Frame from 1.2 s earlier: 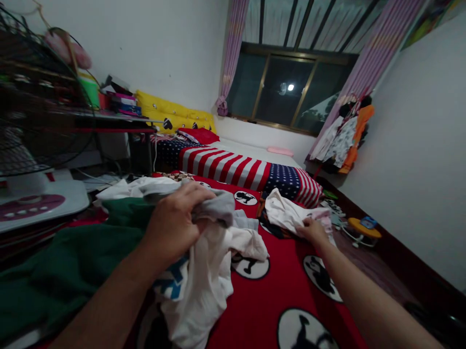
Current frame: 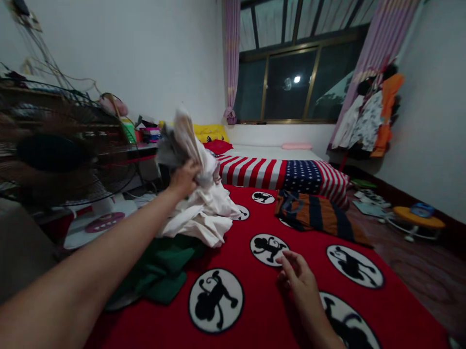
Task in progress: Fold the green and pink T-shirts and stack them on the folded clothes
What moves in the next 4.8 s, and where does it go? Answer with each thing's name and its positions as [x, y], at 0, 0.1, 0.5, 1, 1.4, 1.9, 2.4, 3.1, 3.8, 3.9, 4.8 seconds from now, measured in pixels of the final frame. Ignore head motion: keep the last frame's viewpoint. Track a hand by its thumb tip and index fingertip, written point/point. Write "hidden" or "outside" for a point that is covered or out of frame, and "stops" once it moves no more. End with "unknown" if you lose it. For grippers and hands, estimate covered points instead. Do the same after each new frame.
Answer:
gray garment: [170, 153] [184, 185] [193, 178] stops
white T-shirt with blue print: [200, 215] [187, 224] stops
pale pink garment: [198, 153] [210, 192] [222, 199] stops
orange and navy striped garment: [317, 213] [317, 213] [317, 213] [300, 209] [250, 218] [196, 267] [138, 319] outside outside outside [116, 306]
left hand: [198, 177]/[200, 170] [199, 195]/[202, 191] [231, 211]/[232, 209] [265, 257]/[269, 244] [266, 261]/[257, 228] unknown
right hand: [281, 256]/[282, 254] [280, 256]/[280, 255] [275, 259]/[274, 260] [320, 223]/[323, 224] [281, 285]/[282, 282] [280, 279]/[284, 283] [283, 284]/[283, 286] [276, 309]/[273, 294] [277, 311]/[273, 301] [277, 311]/[273, 301] [283, 316]/[275, 313]

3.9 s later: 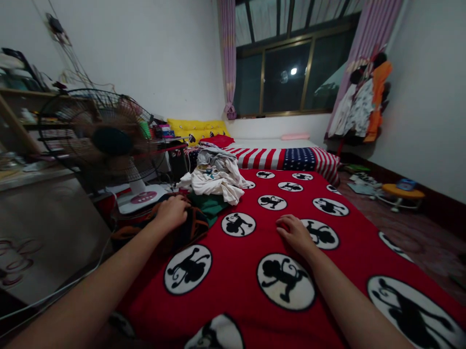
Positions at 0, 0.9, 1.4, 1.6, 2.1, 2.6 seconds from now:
gray garment: [213, 154] [213, 154] [213, 154] [213, 154] [222, 161] [191, 123]
orange and navy striped garment: [160, 231] [214, 175] stops
left hand: [187, 209]/[193, 205] [217, 187]/[213, 178] [216, 183]/[214, 176] [213, 163]/[212, 156] [226, 170]/[219, 164] [205, 138]/[202, 140]
right hand: [278, 227]/[275, 224] [282, 227]/[277, 228] [260, 213]/[258, 215] stops

